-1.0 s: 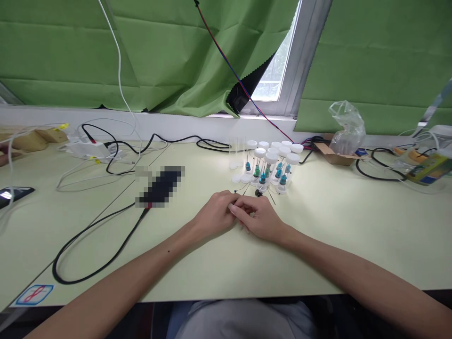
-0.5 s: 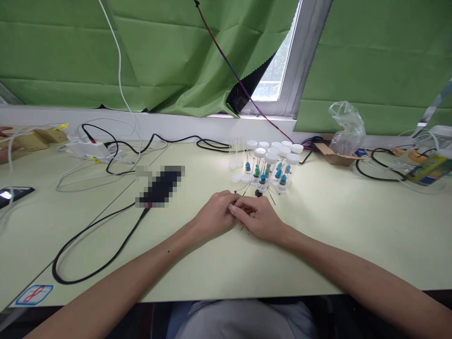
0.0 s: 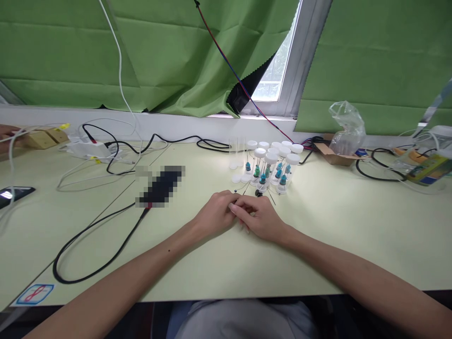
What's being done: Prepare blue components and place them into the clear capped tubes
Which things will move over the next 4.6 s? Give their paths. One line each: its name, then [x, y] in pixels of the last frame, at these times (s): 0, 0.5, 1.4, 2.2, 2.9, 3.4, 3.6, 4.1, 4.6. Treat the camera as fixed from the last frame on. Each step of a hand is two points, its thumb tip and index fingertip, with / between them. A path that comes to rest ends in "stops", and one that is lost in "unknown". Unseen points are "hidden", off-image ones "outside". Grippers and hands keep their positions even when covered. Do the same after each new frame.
blue component with thin metal leads: hidden [235, 203] [233, 201] [235, 199] [234, 196] [232, 194] [230, 191] [227, 186] [225, 183]
left hand: [233, 208]/[243, 213] [239, 205]/[237, 216] [237, 202]/[239, 207] [237, 202]/[242, 204] [235, 201]/[239, 206] [233, 197]/[237, 201] [235, 193]/[236, 197] [234, 187]/[233, 184] [233, 184]/[230, 184]
right hand: [233, 207]/[237, 218] [238, 201]/[241, 211] [241, 197]/[233, 201] [239, 198]/[233, 201] [240, 198]/[237, 205] [239, 197]/[236, 200] [240, 201]/[235, 203] [240, 207]/[238, 211] [239, 212]/[239, 217]

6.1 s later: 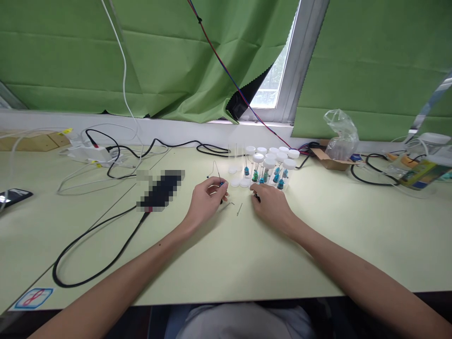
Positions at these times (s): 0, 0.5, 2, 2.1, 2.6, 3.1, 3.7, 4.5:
blue component with thin metal leads: [221, 184] [220, 184] [227, 187] [227, 187] [228, 188] [232, 193] stops
small black component: [257, 198] hidden hidden hidden hidden [236, 205] stops
left hand: [230, 183]/[228, 187] [230, 183]/[227, 187] [234, 188]/[232, 193] [235, 188]/[232, 192] [236, 190]/[233, 194] [240, 193]/[239, 197] [241, 194]/[238, 196] [240, 195]/[238, 200]
right hand: [258, 196]/[251, 193] [258, 198]/[251, 199] [246, 203]/[251, 205] [246, 204]/[251, 206] [247, 202]/[248, 206] [234, 205]/[240, 208] [237, 209]/[241, 204] [234, 208]/[242, 205]

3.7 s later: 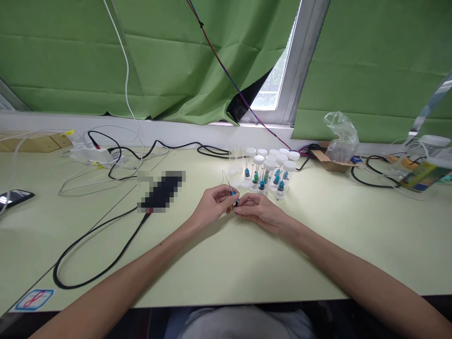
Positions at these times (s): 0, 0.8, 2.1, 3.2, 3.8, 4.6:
right hand: [238, 211]/[241, 206] [234, 210]/[243, 206] [241, 195]/[241, 197] [241, 193]/[240, 198] [242, 192]/[240, 199] [241, 196]/[240, 200]

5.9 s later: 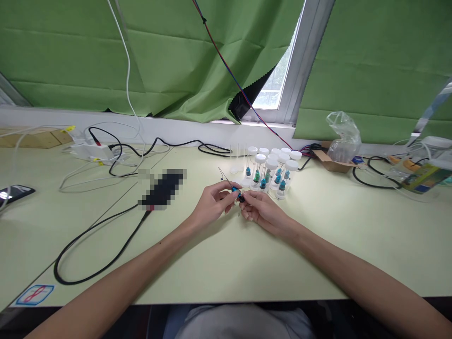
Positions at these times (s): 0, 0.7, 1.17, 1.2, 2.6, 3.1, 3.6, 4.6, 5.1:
small black component: [241, 198] [240, 197] [241, 199] [241, 199] [242, 199] [242, 200] [242, 201] [242, 206] [242, 207]
left hand: [241, 192]/[242, 190] [241, 191]/[240, 189] [242, 194]/[243, 193] [242, 194]/[244, 194] [244, 196]/[243, 194] [243, 196]/[245, 194] [245, 197]/[245, 196] [246, 199]/[246, 201] [246, 200]/[246, 202]
right hand: [243, 192]/[242, 201] [242, 194]/[242, 202] [243, 193]/[241, 204] [243, 193]/[241, 204] [244, 193]/[242, 200] [243, 193]/[243, 201] [242, 195]/[242, 202] [239, 200]/[238, 204] [239, 201]/[235, 203]

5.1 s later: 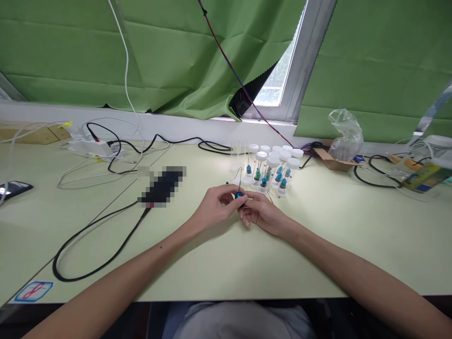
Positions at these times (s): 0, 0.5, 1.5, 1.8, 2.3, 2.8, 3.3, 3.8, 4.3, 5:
blue component with thin metal leads: [239, 195] [239, 196] [237, 193] [235, 189] stops
small black component: [242, 205] [243, 206] [242, 203] [241, 200] [239, 197] [240, 198] [240, 198] [241, 198] [239, 201] [240, 196]
left hand: [247, 198]/[247, 200] [246, 198]/[247, 201] [246, 196]/[246, 195] [243, 192]/[242, 189] [243, 191]/[239, 188] [242, 192]/[241, 191] [243, 192]/[241, 188] [244, 192]/[240, 188] [243, 192]/[241, 190] [243, 191]/[238, 191]

